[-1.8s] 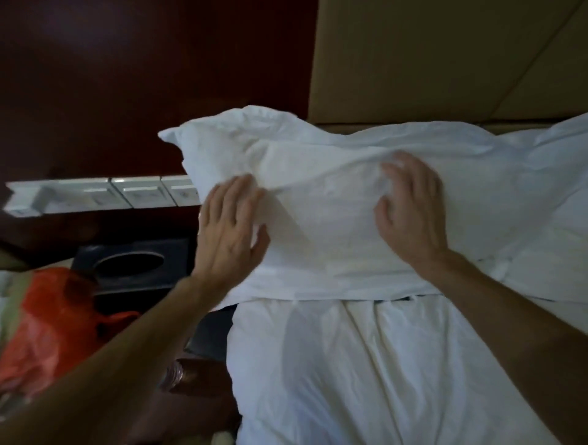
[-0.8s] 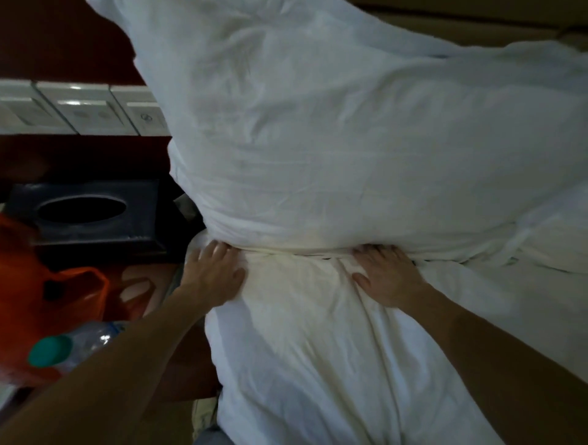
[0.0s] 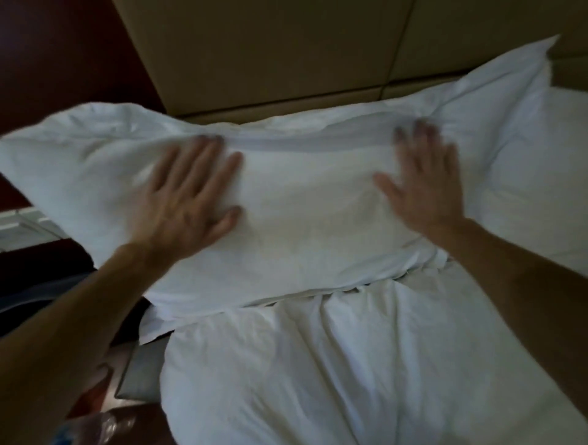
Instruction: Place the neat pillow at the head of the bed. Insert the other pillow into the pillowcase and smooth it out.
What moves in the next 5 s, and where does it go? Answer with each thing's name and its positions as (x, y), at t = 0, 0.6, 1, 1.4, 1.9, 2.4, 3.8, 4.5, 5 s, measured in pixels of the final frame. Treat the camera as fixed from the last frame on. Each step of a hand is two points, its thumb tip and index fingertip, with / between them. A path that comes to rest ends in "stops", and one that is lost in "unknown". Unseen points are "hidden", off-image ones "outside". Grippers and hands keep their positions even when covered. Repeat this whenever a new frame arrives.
left hand: (235, 203)/(228, 152) (133, 204)/(121, 151) (74, 201)/(77, 152) (41, 183)/(62, 143) outside unknown
right hand: (378, 180)/(399, 136) (256, 209)/(239, 166) (284, 185)/(296, 130) (192, 205)/(202, 150) outside/(24, 141) unknown

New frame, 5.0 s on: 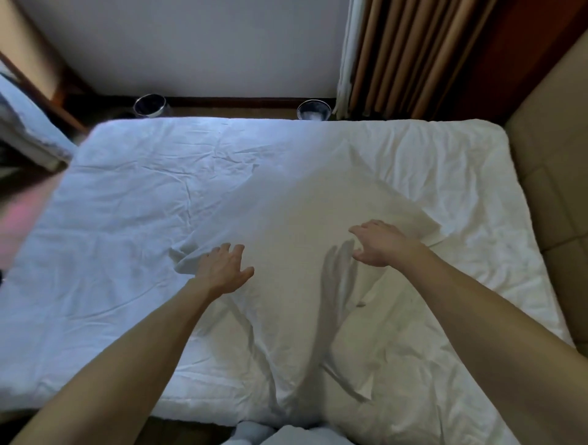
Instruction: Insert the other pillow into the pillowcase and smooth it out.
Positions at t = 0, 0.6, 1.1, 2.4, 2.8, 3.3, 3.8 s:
white pillow: (312, 257) (312, 257) (320, 247) (305, 246) (319, 261) (315, 271) (317, 283)
left hand: (253, 267)/(241, 247) (242, 226)/(229, 222) (260, 219)/(244, 222) (265, 222)/(239, 210) (255, 235)/(241, 222) (245, 246)/(240, 232) (252, 235)/(247, 224)
right hand: (354, 251)/(355, 231) (311, 222)/(316, 203) (296, 226)/(306, 195) (297, 223)/(304, 191) (371, 238)/(382, 207) (368, 250)/(379, 250) (378, 281)/(394, 287)

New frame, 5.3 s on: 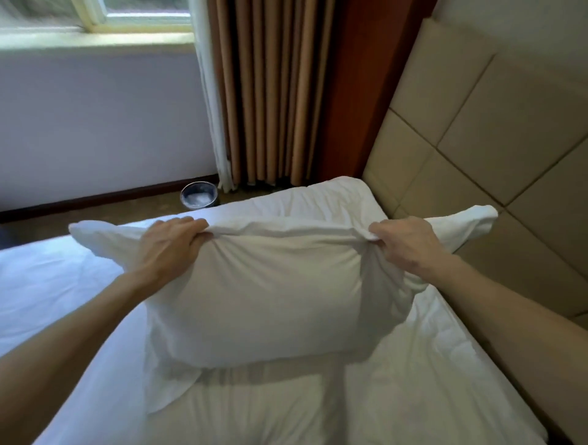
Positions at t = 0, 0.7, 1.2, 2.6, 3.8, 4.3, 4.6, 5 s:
white pillow: (280, 289) (285, 219) (366, 202) (404, 197) (405, 198) (412, 204) (415, 201) (407, 191)
left hand: (210, 233)/(201, 237) (224, 159)/(221, 163) (317, 130)/(318, 133) (384, 190)/(365, 193) (379, 177)/(383, 174) (390, 188)/(390, 178) (395, 187)/(393, 176) (385, 165)/(386, 162)
right hand: (380, 237)/(383, 241) (399, 185)/(392, 190) (441, 181)/(443, 182) (409, 194)/(429, 188) (396, 225)/(391, 211) (395, 259)/(383, 256) (385, 262)/(382, 264) (405, 180)/(408, 164)

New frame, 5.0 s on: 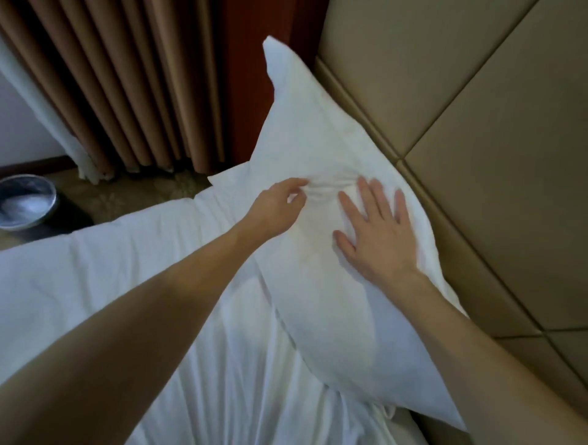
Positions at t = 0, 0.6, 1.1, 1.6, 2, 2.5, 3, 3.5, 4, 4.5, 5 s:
white pillow: (345, 252) (328, 264) (339, 256) (342, 251) (348, 233) (346, 257) (336, 267) (335, 273) (334, 258) (316, 250) (313, 251)
left hand: (303, 193)/(306, 181) (283, 249)/(271, 273) (274, 261)/(271, 280) (301, 216)/(289, 186) (273, 167)/(264, 149) (264, 194)/(255, 178) (260, 246)/(254, 240) (300, 248)/(279, 245) (310, 252)/(298, 247) (370, 440)/(364, 427) (283, 349)/(279, 344)
right hand: (341, 230)/(348, 193) (344, 211)/(356, 215) (367, 197)/(372, 207) (309, 256)/(310, 220) (321, 253)/(317, 221) (313, 254)/(311, 225) (321, 264)/(317, 235) (396, 231)/(412, 230) (400, 234)/(410, 230) (438, 388)/(411, 349) (337, 268)/(326, 235)

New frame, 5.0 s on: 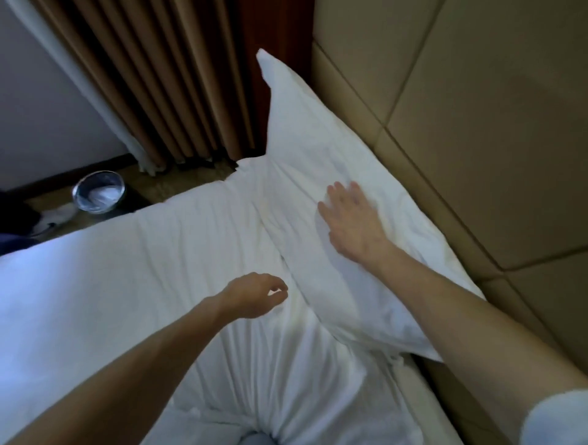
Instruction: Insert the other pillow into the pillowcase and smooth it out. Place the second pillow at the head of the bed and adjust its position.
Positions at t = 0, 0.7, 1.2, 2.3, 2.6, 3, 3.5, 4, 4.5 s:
white pillow: (335, 225) (342, 215) stops
left hand: (286, 290)/(287, 288) (224, 264)/(207, 247) (225, 269)/(211, 248) (197, 372)/(191, 345) (189, 384)/(184, 356) outside outside outside outside
right hand: (334, 227)/(325, 200) (248, 197)/(252, 175) (220, 192)/(223, 187) (248, 314)/(250, 293) (205, 406)/(221, 373) outside outside outside unknown

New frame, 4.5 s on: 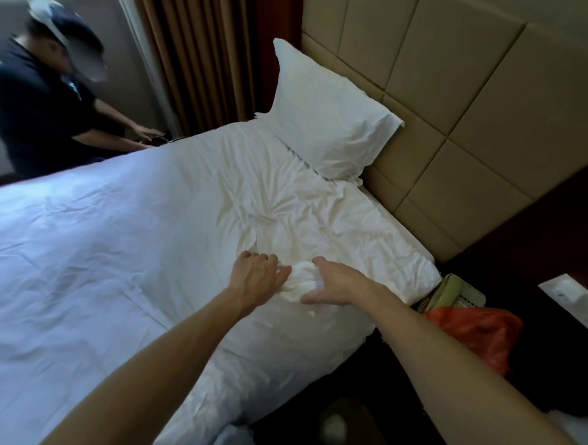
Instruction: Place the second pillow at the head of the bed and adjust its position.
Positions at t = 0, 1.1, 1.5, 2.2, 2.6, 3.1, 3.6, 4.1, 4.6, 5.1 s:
white pillow: (271, 326) (242, 287) (263, 276) (392, 209) (408, 206) (431, 204) stops
left hand: (277, 279)/(280, 268) (194, 265)/(208, 235) (219, 232)/(234, 213) (361, 137)/(377, 134) (399, 124)/(414, 126) (434, 128)/(441, 129) (428, 134)/(437, 125) (391, 149)/(401, 136) (369, 152)/(376, 137) (339, 169)/(341, 160)
right hand: (301, 300)/(314, 264) (295, 266)/(307, 267) (348, 251)/(360, 254) (488, 212)/(495, 211) (502, 196)/(510, 198) (548, 193)/(540, 192) (512, 219)/(521, 205) (491, 215)/(496, 199) (454, 204)/(463, 185) (372, 199)/(379, 188)

